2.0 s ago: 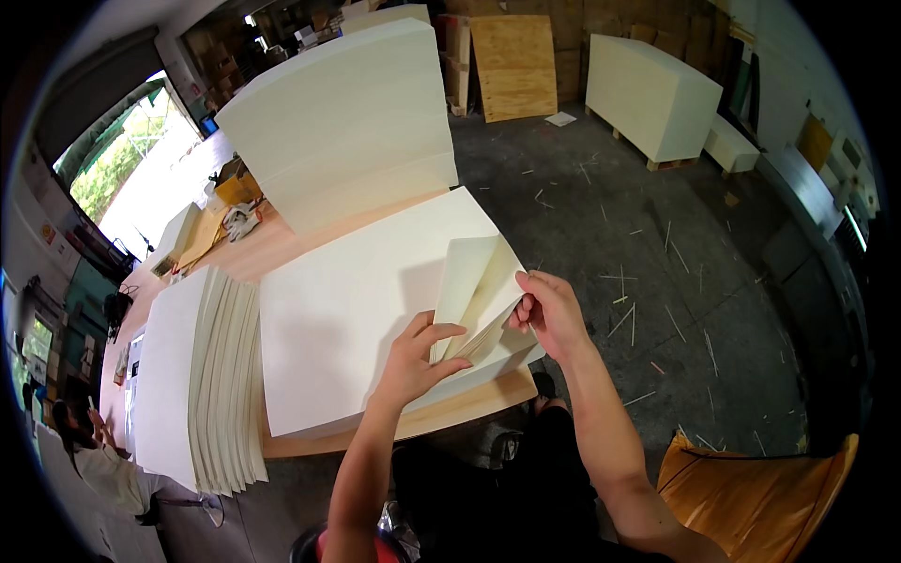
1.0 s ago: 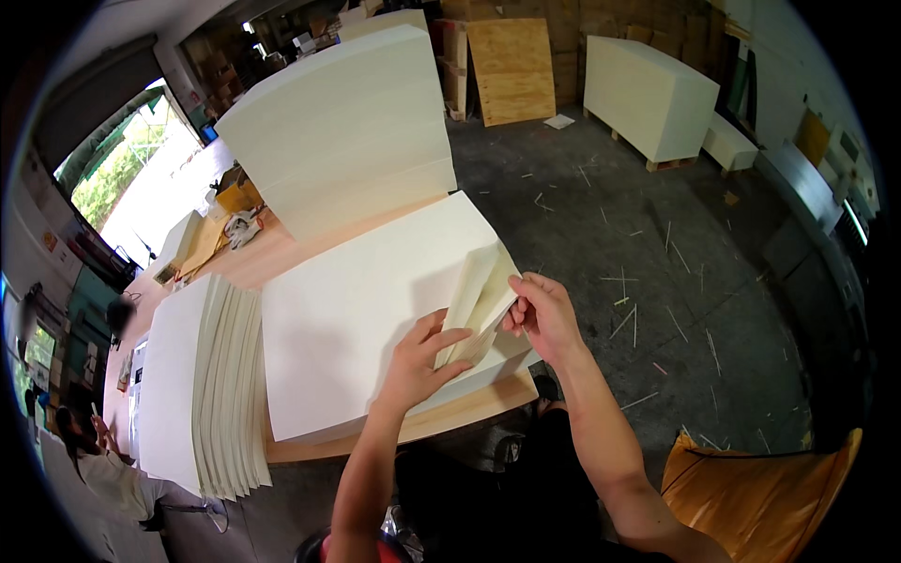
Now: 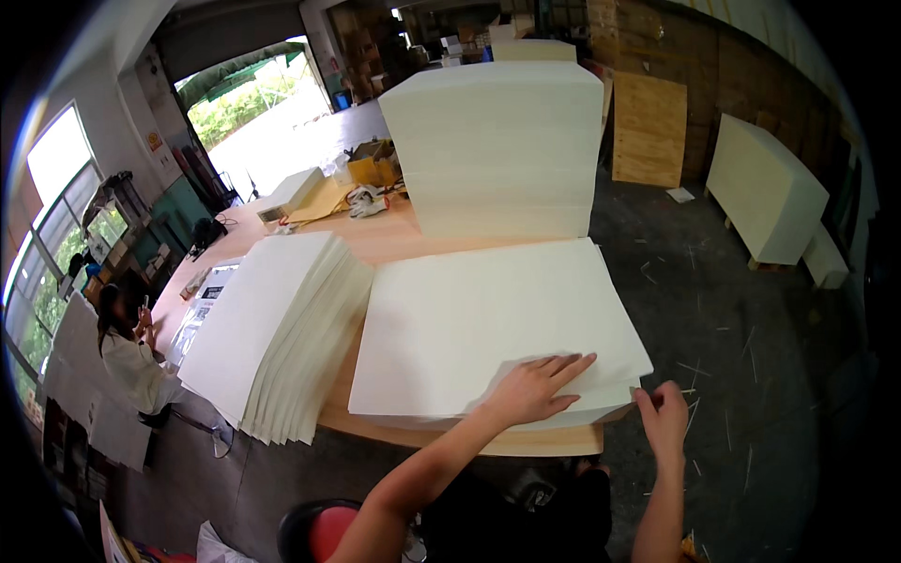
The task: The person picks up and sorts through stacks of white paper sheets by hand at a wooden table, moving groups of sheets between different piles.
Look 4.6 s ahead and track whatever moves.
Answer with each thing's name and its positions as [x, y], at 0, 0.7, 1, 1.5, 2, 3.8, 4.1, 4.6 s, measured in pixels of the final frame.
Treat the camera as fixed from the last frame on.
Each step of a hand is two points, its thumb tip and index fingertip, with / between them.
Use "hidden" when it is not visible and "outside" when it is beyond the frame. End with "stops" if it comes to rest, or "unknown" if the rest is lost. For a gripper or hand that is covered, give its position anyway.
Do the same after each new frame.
batch of white paper sheets: [493, 324] [509, 326] [508, 326] [507, 326] [508, 326] [504, 323] [506, 323] [513, 323]
left hand: [573, 392]/[591, 356] [575, 412]/[582, 374] [564, 394]/[580, 369] [569, 403]/[580, 373] [564, 394]/[581, 375] [567, 385]/[593, 370] [574, 393]/[589, 374] [570, 398]/[589, 374]
right hand: [646, 391]/[654, 402] [636, 344]/[635, 370] [637, 343]/[634, 371] [633, 340]/[632, 366] [632, 339]/[633, 367] [619, 366]/[629, 385] [626, 350]/[626, 377] [634, 353]/[632, 379]

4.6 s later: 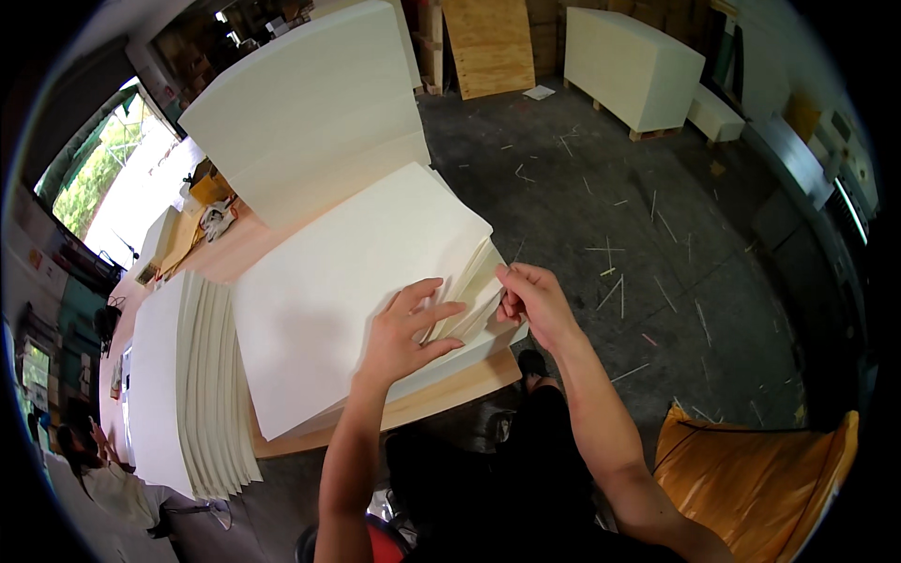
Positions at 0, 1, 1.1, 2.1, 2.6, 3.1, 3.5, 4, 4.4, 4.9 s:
batch of white paper sheets: [355, 289] [352, 288] [352, 286] [349, 290] [355, 292] [334, 317] [340, 331] [314, 342] [133, 386] [150, 397]
left hand: [454, 340]/[460, 308] [443, 327]/[458, 305] [445, 332]/[459, 309] [459, 343]/[464, 311] [444, 351]/[464, 307] [311, 425]/[297, 415] [337, 454]/[318, 434] [311, 436]/[306, 412] [193, 487]/[186, 472] [177, 475]/[184, 464]
right hand: [501, 268]/[512, 297] [497, 272]/[513, 299] [500, 267]/[513, 295] [525, 274]/[530, 299] [465, 366]/[459, 331] [468, 351]/[474, 305] [512, 294]/[501, 286] [479, 272]/[477, 258] [206, 285]/[204, 263] [186, 324]/[193, 315]

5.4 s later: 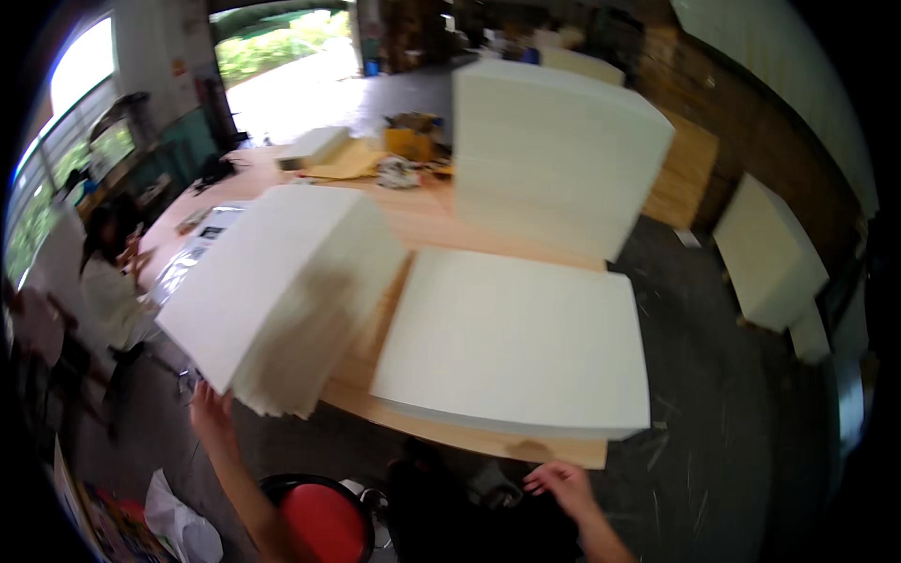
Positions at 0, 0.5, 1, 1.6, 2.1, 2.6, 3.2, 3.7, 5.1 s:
batch of white paper sheets: [514, 338] [528, 339] [533, 340] [527, 339] [527, 341] [527, 341] [525, 339] stops
left hand: [204, 388]/[210, 377] [574, 394]/[585, 391] [583, 418]/[599, 389] [579, 416]/[594, 390] [582, 405]/[597, 382] [581, 405]/[597, 382] [577, 417]/[594, 389] [582, 412]/[605, 385] [583, 403]/[604, 387]
right hand: [542, 469]/[535, 476] [639, 417]/[639, 432] [654, 377]/[651, 400] [652, 366]/[648, 391] [643, 372]/[642, 398] [648, 371]/[644, 397] [618, 417]/[629, 410] [595, 429]/[599, 409] [649, 377]/[645, 402]

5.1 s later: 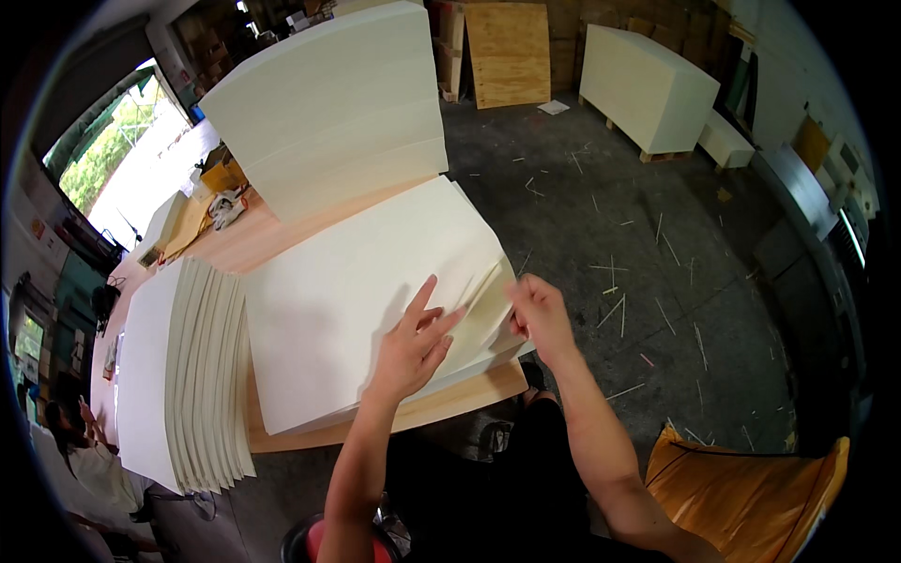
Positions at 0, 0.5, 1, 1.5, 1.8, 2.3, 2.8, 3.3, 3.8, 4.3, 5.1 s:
left hand: [451, 342]/[460, 316] [458, 351]/[461, 319] [463, 352]/[468, 324] [457, 348]/[466, 323] [462, 353]/[464, 320] [466, 353]/[477, 316] [465, 341]/[480, 311] [471, 350]/[479, 323] [473, 358]/[474, 321] [460, 339]/[476, 321] [458, 344]/[476, 324]
right hand: [508, 281]/[520, 309] [511, 275]/[518, 302] [509, 275]/[518, 301] [508, 275]/[518, 301] [522, 303]/[530, 318] [485, 366]/[477, 340] [522, 319]/[544, 325] [516, 284]/[525, 312] [520, 280]/[526, 315] [510, 289]/[520, 317] [512, 286]/[520, 313]

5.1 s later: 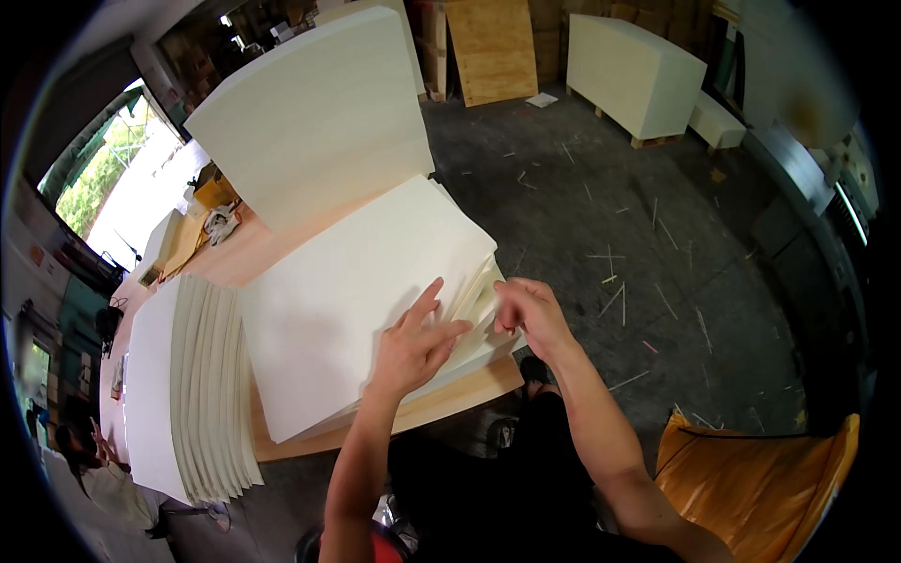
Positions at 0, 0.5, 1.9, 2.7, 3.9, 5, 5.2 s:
right hand: [499, 283]/[509, 310] [496, 339]/[501, 328] [489, 357]/[479, 339] [523, 326]/[527, 332] [496, 307]/[511, 323] [517, 291]/[521, 316] [486, 359]/[485, 341]

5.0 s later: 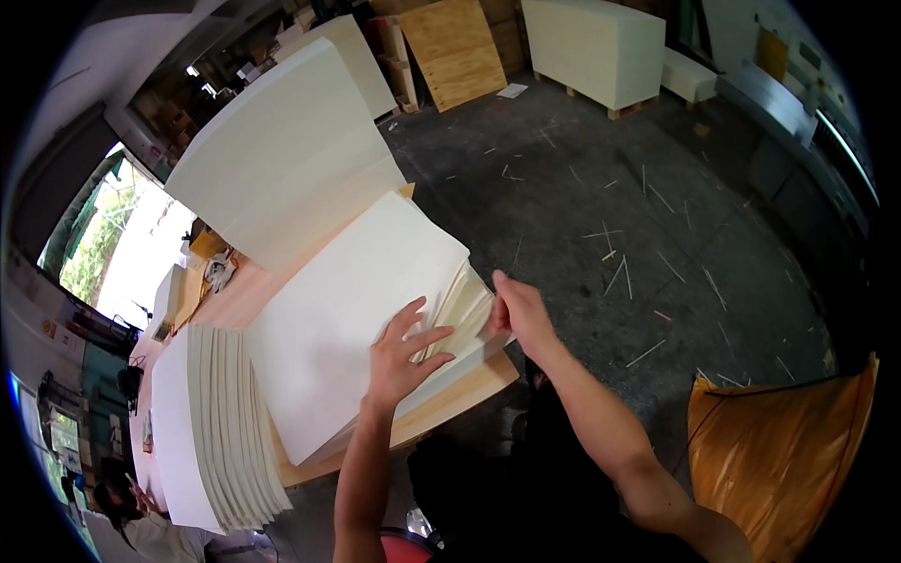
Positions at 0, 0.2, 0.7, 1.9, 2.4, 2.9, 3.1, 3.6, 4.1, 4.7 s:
left hand: [450, 358]/[448, 330] [449, 360]/[454, 333] [451, 360]/[454, 322] [457, 360]/[449, 315] [455, 361]/[444, 313] [474, 355]/[455, 312] [471, 350]/[450, 308] [477, 346]/[455, 306] [476, 350]/[455, 307] [454, 353]/[426, 313]
right hand: [492, 289]/[500, 312] [476, 359]/[472, 342] [483, 348]/[478, 333] [512, 301]/[510, 315] [517, 303]/[517, 315] [515, 293]/[509, 270] [511, 285]/[507, 265] [514, 278]/[509, 258] [517, 272]/[516, 255] [466, 303]/[445, 309]

